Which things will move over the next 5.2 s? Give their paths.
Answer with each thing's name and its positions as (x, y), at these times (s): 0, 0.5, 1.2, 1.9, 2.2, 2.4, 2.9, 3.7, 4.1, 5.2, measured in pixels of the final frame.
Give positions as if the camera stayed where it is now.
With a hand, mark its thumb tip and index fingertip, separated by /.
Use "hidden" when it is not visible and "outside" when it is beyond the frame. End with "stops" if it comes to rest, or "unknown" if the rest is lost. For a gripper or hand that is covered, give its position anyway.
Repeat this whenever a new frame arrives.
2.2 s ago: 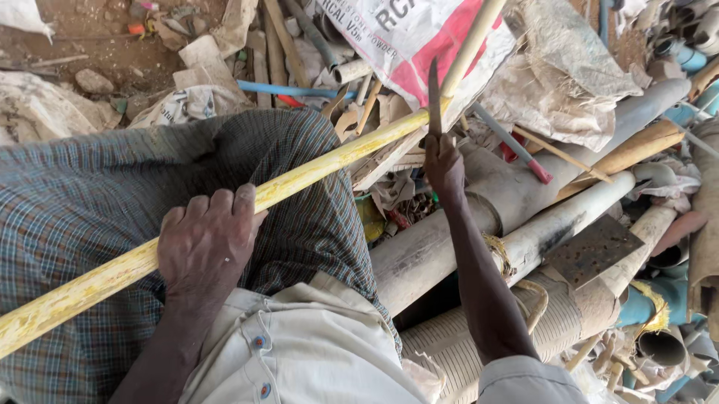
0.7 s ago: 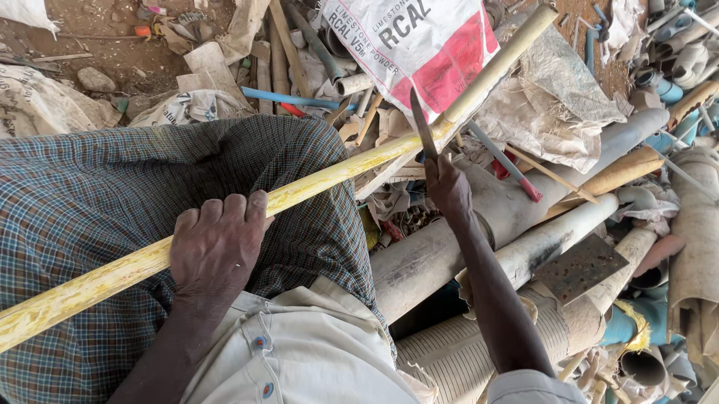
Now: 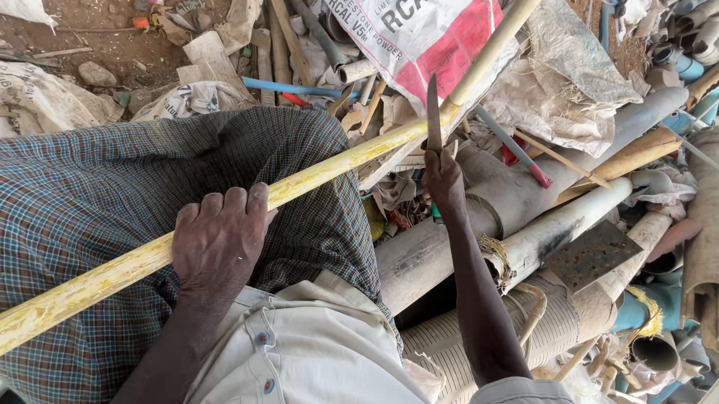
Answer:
knife with green handle: (435, 137) (424, 148) (397, 159) (391, 162) (411, 146) (391, 159) (390, 159) (396, 160) (396, 155) (376, 162)
right hand: (423, 157)/(422, 169) (417, 165)/(412, 180) (397, 174)/(395, 186) (393, 174)/(388, 188) (404, 161)/(397, 176) (390, 170)/(386, 183) (391, 170)/(387, 185) (394, 171)/(387, 183) (395, 166)/(388, 179) (382, 172)/(379, 186)

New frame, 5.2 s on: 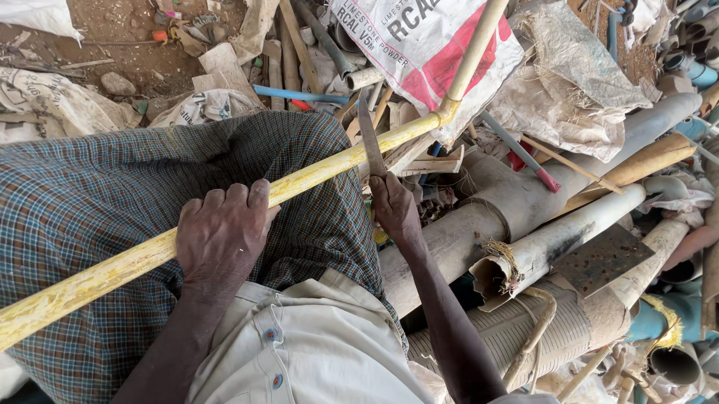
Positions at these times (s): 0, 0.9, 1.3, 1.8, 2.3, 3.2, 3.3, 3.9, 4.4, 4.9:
long yellow pipe with elbow joint: (282, 189) (286, 186) (289, 189) (287, 188) (289, 187) (300, 197) (301, 193) (309, 193) (318, 184) (316, 184)
knife with green handle: (375, 162) (384, 154) (411, 147) (397, 147) (379, 153) (400, 155) (386, 154) (407, 150) (419, 137) (413, 141)
left hand: (275, 209)/(255, 184) (277, 209)/(257, 186) (279, 208)/(259, 186) (279, 212)/(259, 186) (280, 210)/(259, 184) (291, 217)/(272, 195) (292, 215)/(273, 196) (299, 202)/(282, 201) (306, 195)/(289, 197) (305, 193)/(287, 196)
right hand: (381, 171)/(379, 186) (385, 168)/(382, 182) (400, 158)/(393, 171) (393, 158)/(389, 172) (378, 164)/(377, 176) (396, 170)/(396, 182) (389, 175)/(389, 179) (402, 166)/(401, 161) (409, 160)/(407, 149) (401, 160)/(406, 153)

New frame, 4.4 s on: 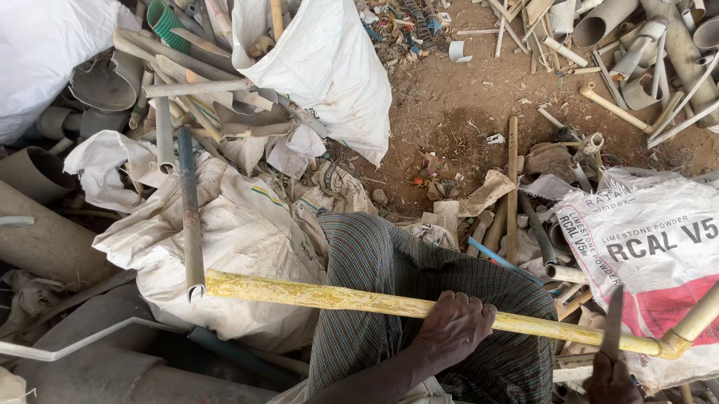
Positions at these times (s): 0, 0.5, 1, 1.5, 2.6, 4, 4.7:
knife with green handle: (610, 343) (601, 343) (614, 354) (603, 371) (614, 365) (579, 357) (616, 365)
right hand: (588, 358)/(591, 347) (579, 352)/(588, 350) (597, 364)/(589, 371) (582, 377)/(576, 381) (592, 360)/(583, 362) (574, 363)/(567, 366) (601, 362)/(588, 372)

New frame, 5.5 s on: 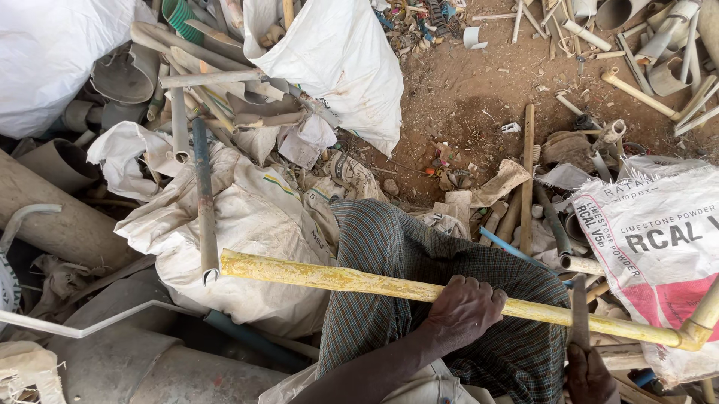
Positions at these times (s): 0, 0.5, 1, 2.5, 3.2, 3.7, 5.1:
long yellow pipe with elbow joint: (513, 307) (516, 303) (515, 303) (486, 293) (476, 291) (473, 290) (480, 294)
knife with green handle: (581, 334) (585, 332) (585, 332) (546, 324) (619, 341) (615, 333) (601, 326)
left hand: (499, 310)/(483, 297) (500, 307)/(482, 296) (499, 303)/(480, 295) (471, 305)/(472, 279) (468, 302)/(462, 272) (460, 306)/(449, 284) (466, 299)/(453, 284)
right hand: (580, 344)/(576, 345) (582, 341)/(578, 343) (584, 340)/(579, 343) (552, 340)/(544, 346) (604, 346)/(586, 352) (602, 345)/(586, 356) (592, 341)/(582, 353)

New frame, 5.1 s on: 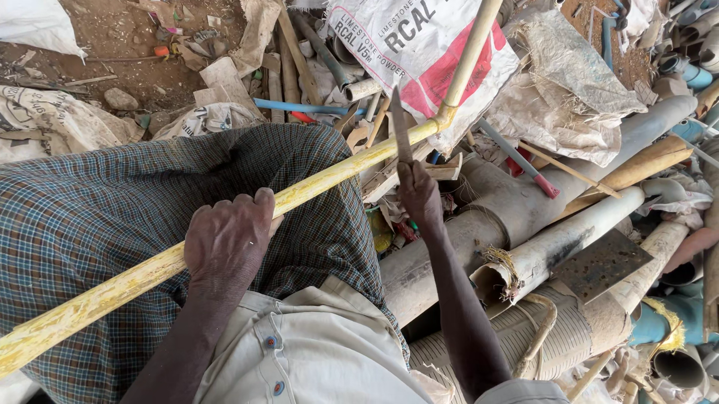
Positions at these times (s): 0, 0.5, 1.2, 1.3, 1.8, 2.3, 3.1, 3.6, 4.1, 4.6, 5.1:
knife with green handle: (403, 149) (418, 137) (403, 155) (397, 158) (414, 145) (415, 130) (425, 134) (425, 139) (433, 139) (432, 140) (421, 140)
right hand: (403, 168)/(402, 181) (411, 156)/(410, 167) (404, 167)/(409, 176) (401, 170)/(406, 180) (415, 155)/(423, 165) (419, 146)/(429, 156) (424, 144)/(430, 155) (425, 154)/(430, 167) (432, 153)/(442, 161) (434, 153)/(440, 163) (419, 153)/(424, 165)

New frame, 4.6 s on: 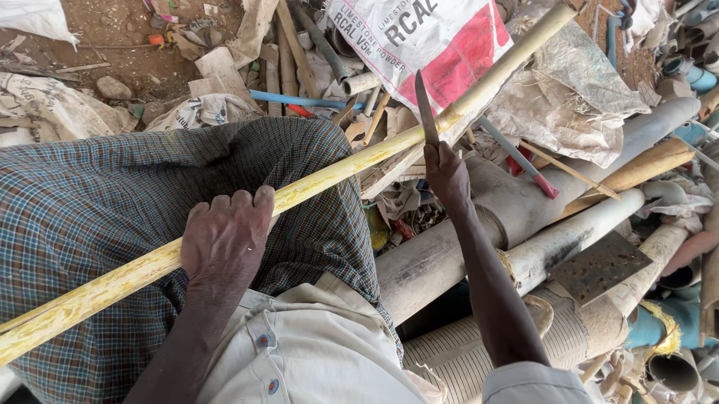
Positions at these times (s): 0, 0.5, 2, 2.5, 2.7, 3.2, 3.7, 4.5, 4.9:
knife with green handle: (430, 132) (418, 132) (437, 124) (435, 128) (409, 138) (422, 130) (429, 121) (380, 142) (383, 133)
right hand: (432, 145)/(439, 156) (416, 145)/(422, 158) (437, 134)/(447, 142) (433, 136)/(445, 143) (416, 149)/(429, 154) (424, 146)/(436, 152) (426, 135)/(435, 146) (385, 159)/(391, 167) (388, 151)/(391, 161)

